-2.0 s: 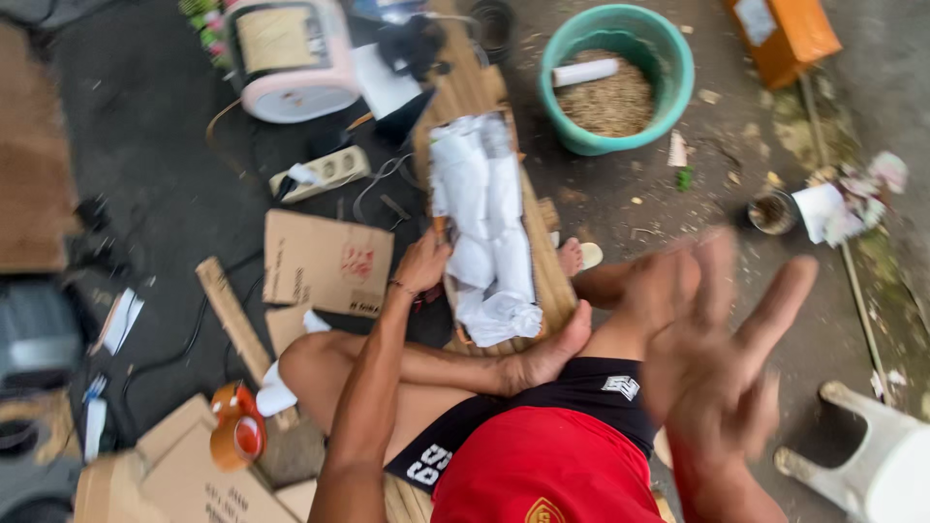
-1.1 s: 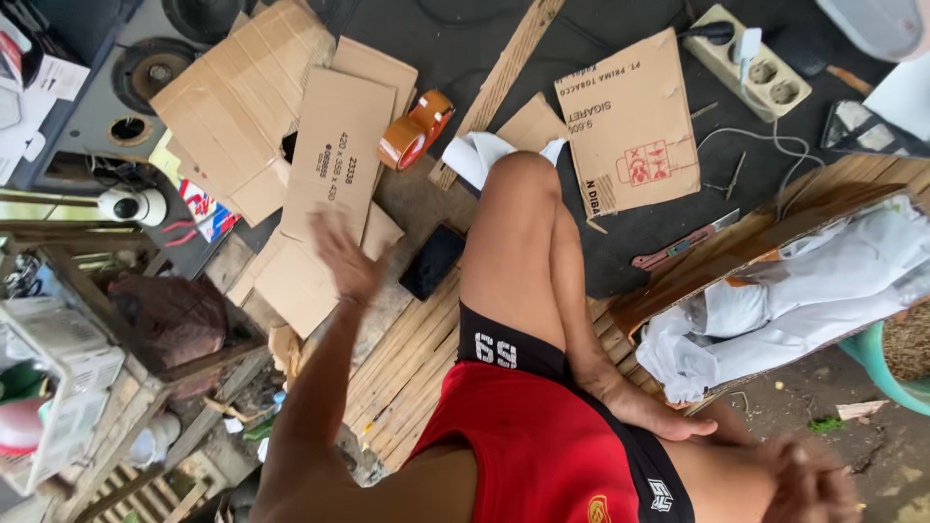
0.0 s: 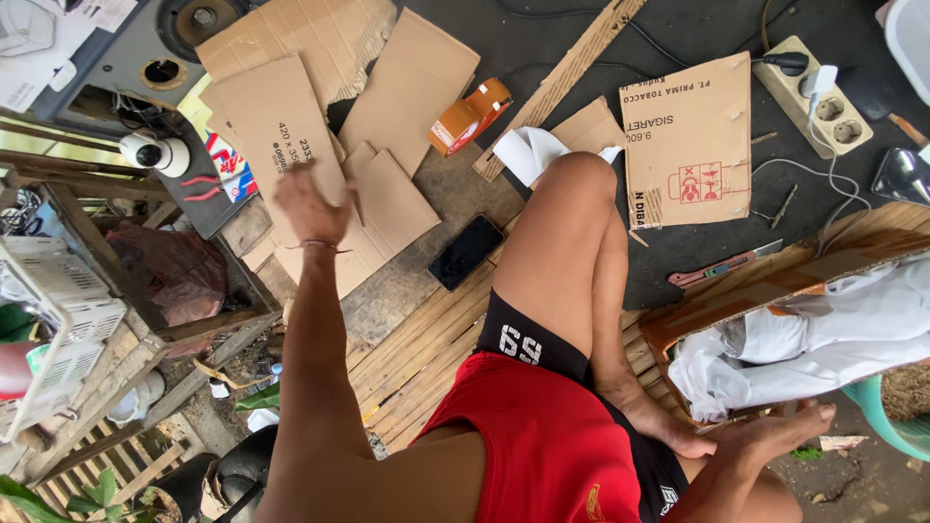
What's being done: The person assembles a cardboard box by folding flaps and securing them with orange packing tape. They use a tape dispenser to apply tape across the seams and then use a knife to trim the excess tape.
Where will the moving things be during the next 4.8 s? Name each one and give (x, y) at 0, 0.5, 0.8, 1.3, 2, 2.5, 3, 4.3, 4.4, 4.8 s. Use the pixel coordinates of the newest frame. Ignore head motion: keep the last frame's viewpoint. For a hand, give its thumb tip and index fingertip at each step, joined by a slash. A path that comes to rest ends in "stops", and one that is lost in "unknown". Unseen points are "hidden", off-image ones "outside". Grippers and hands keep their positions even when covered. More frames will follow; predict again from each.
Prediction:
cardboard piece printed 23338: (279, 142) (266, 145) (289, 121) (326, 81) stops
long creased cardboard sheet: (371, 225) (371, 225) (352, 213) (681, 305) (838, 413) (859, 375) (433, 116) (433, 57) stops
left hand: (353, 187)/(310, 156) (381, 202)/(354, 184) (364, 143)/(329, 127) (563, 168)/(547, 115) (718, 369)/(747, 344) (698, 342)/(720, 312) (360, 155)/(331, 141) (406, 170)/(376, 134) (402, 172)/(379, 134) (431, 173)/(391, 136)
right hand: (832, 415)/(812, 398) (827, 453)/(840, 441) (845, 454)/(835, 419) outside/(856, 456) (758, 431)/(780, 425) (757, 430)/(798, 424) (761, 372)/(791, 347) (721, 358)/(761, 352) (723, 358)/(765, 351) (713, 396)/(760, 388)

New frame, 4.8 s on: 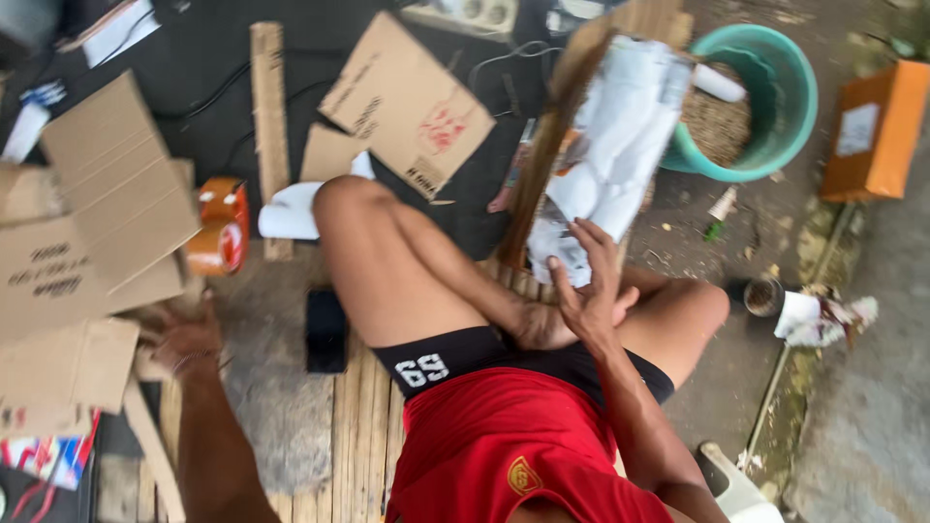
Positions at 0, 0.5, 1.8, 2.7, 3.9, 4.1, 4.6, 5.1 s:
plain rectangular cardboard sheet: hidden hidden (580, 166) (579, 162) (233, 123) stops
cardboard piece with red and black square marks: (44, 418) (44, 418) hidden hidden outside outside outside outside
worn cardboard piece with old tape: (70, 363) (70, 363) (70, 363) (70, 363) (139, 207) (155, 195) stops
plain folded cardboard panel: hidden (159, 261) (163, 311) stops
left hand: (215, 285)/(149, 286) (201, 294)/(139, 268) (538, 236)/(526, 205) (486, 227)/(491, 219) outside outside outside (24, 331)/outside
right hand: (556, 262)/(574, 227) (573, 267)/(595, 236) (612, 239)/(647, 211) (603, 257)/(641, 231) (428, 245)/(421, 222) (430, 244)/(423, 220) (422, 242)/(414, 222) (431, 247)/(426, 228)

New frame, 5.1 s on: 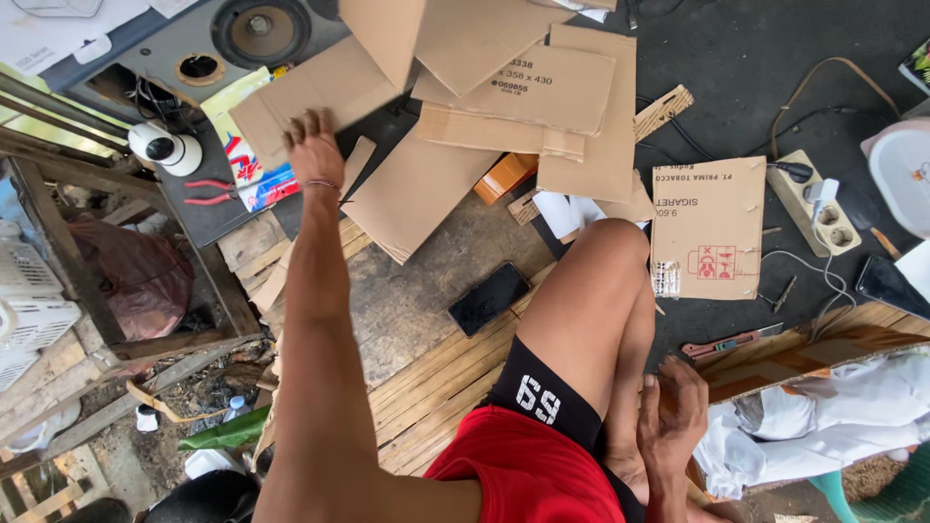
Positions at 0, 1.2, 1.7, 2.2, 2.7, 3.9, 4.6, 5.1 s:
cardboard sheet with torn corrugated corner: (320, 99) (821, 481) (809, 451) (784, 399) (783, 453) (800, 462) (798, 498) (638, 489)
cardboard piece with red and black square marks: (387, 29) (555, 84) stops
left hand: (338, 129)/(326, 93) (801, 431)/(832, 393) (712, 435)/(743, 399) (708, 384)/(720, 359) (705, 440)/(721, 409) (705, 446)/(718, 413) (677, 409)/(679, 391) (646, 389)/(653, 369)
right hand: (653, 377)/(667, 364) outside (767, 509)/outside (644, 508)/(673, 495) outside/(667, 522) outside outside outside

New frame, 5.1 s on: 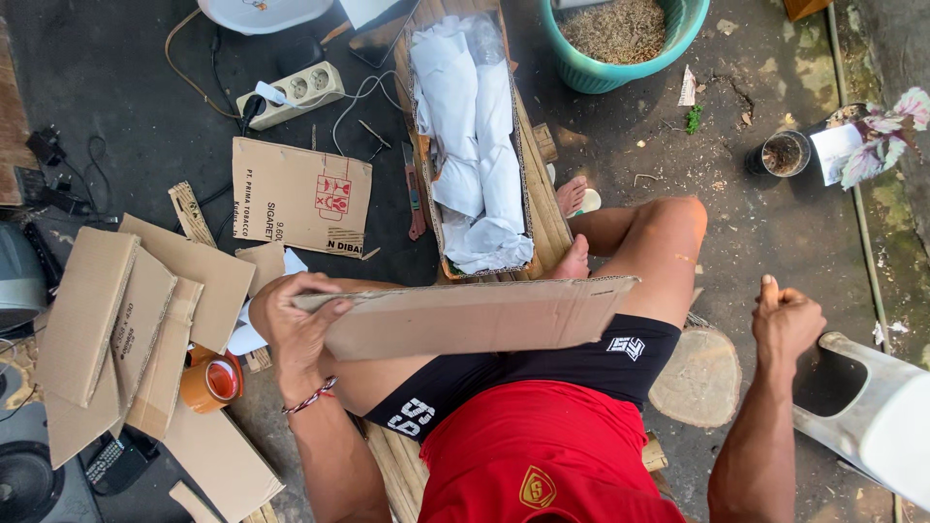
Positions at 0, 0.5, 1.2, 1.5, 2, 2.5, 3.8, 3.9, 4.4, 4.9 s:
cardboard sheet with torn corrugated corner: (468, 317) (474, 292) (503, 133) (485, 140) (487, 152) (533, 168) (479, 144) (480, 147) (480, 136) (484, 134)
long cardboard box stuffed with white paper: (468, 145) (468, 145) (434, 138) (440, 130) (451, 114) (462, 96) hidden hidden hidden hidden
left hand: (351, 303)/(334, 293) (310, 263)/(283, 234) (420, 214)/(418, 196) (412, 224)/(426, 199) (451, 249)/(438, 232) (414, 268)/(417, 251) (445, 241)/(424, 214) (443, 246)/(424, 221) (441, 227)/(425, 214) (452, 234)/(438, 221)
right hand: (764, 276)/(770, 283) (604, 300)/(607, 282) (547, 205)/(536, 203) (543, 191)/(531, 185) (521, 228)/(537, 200) (586, 193)/(716, 123) (521, 203)/(536, 170) (525, 211)/(536, 176) (525, 196)/(532, 165) (535, 192)/(533, 171)

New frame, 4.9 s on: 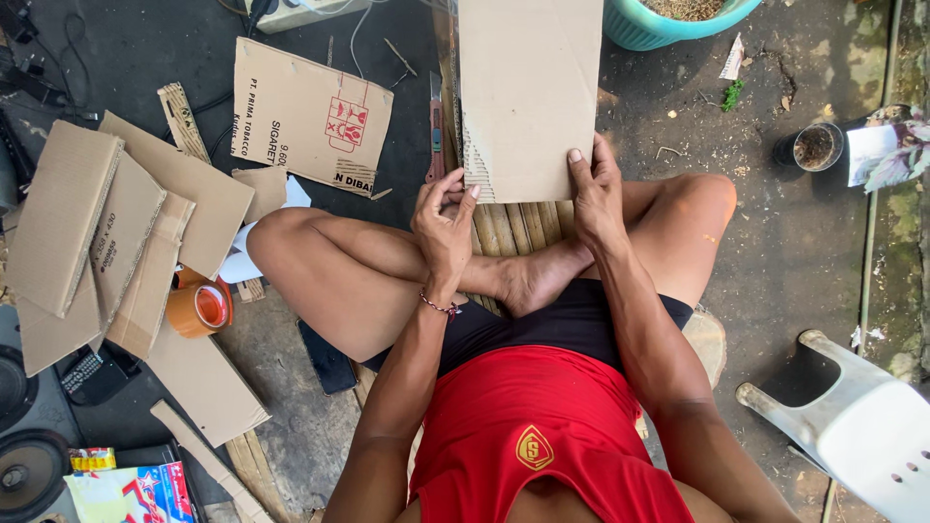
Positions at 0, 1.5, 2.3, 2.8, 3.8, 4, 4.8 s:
orange tape dispenser with brown tape: (198, 305) (198, 305) (198, 305) (198, 305) (198, 305) (198, 305) (205, 335)
cardboard sheet with torn corrugated corner: (529, 76) (543, 31) (541, 40) (537, 42) (523, 20) (515, 9) (527, 22)
left hand: (477, 185)/(463, 168) (485, 173)/(471, 152) (474, 162)/(461, 141) (470, 160)/(456, 137) (448, 151)/(436, 133) (355, 180)/(337, 163) (208, 330)/(192, 338)
right hand: (572, 150)/(573, 127) (578, 121)/(618, 74) (529, 121)/(583, 45) (549, 136)/(582, 48) (510, 146)/(509, 103) (509, 141)/(508, 101) (513, 141)/(507, 110)

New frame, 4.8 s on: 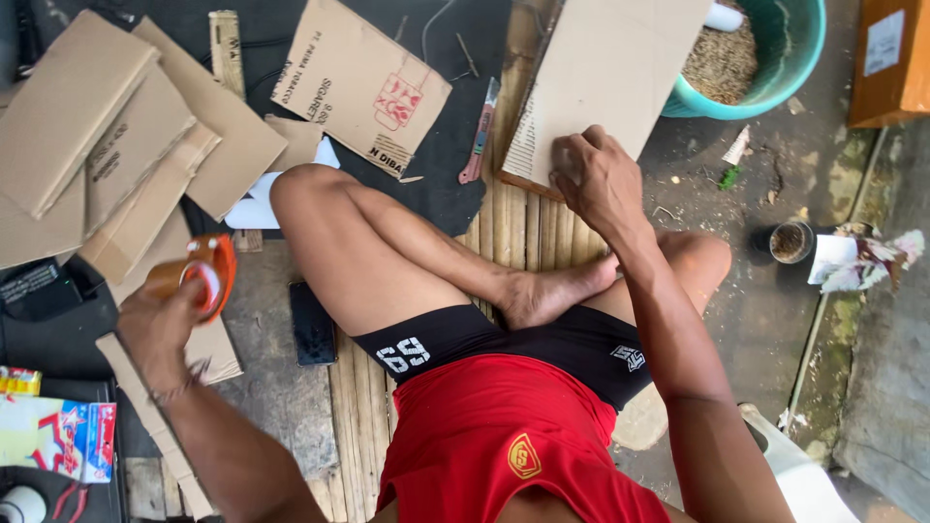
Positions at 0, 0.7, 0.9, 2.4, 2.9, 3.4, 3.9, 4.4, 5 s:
orange tape dispenser with brown tape: (193, 282) (471, 217) (504, 230) (524, 275) (517, 268) (528, 294) (500, 269) (500, 240) (500, 232)
left hand: (199, 277)/(177, 282) (451, 263)/(454, 231) (485, 265)/(486, 253) (496, 304)/(464, 254) (521, 303)/(499, 276) (526, 328)/(509, 299) (496, 292)/(494, 285) (500, 251)/(481, 266) (500, 238)/(478, 254)
right hand: (558, 175)/(561, 146) (561, 164)/(545, 149) (561, 163)/(547, 153) (523, 311)/(561, 228) (574, 288)/(619, 205) (562, 252)/(551, 249) (559, 137)/(556, 128) (536, 132)/(537, 119) (534, 142)/(543, 112)

